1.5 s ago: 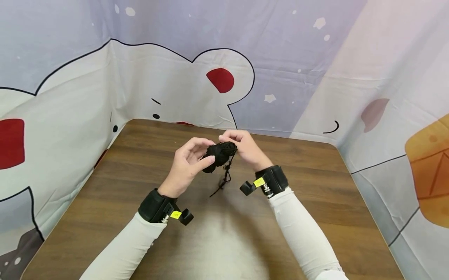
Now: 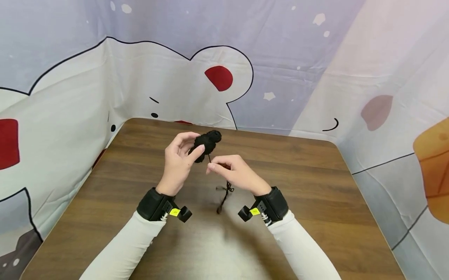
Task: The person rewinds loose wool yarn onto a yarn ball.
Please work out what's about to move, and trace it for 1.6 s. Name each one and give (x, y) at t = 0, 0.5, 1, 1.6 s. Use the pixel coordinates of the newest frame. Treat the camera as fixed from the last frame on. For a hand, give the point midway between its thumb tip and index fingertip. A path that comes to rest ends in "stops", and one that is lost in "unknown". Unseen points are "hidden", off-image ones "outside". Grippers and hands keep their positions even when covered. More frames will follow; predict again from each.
black yarn ball with loose strand: (206, 144) (217, 154) (208, 144) (218, 157)
left hand: (201, 142) (212, 151) (203, 142) (214, 154)
right hand: (209, 169) (215, 138) (211, 165) (221, 138)

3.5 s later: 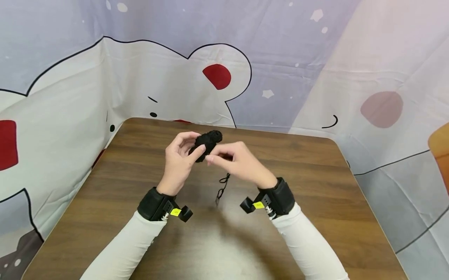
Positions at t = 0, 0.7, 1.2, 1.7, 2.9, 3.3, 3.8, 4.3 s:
black yarn ball with loose strand: (206, 143) (214, 152) (207, 145) (216, 156) (212, 149) (202, 141) (215, 155) (205, 143)
left hand: (203, 141) (209, 150) (204, 144) (210, 152) (205, 147) (199, 139) (208, 151) (201, 140)
right hand: (209, 162) (215, 151) (208, 163) (215, 144) (215, 144) (205, 167) (216, 138) (205, 172)

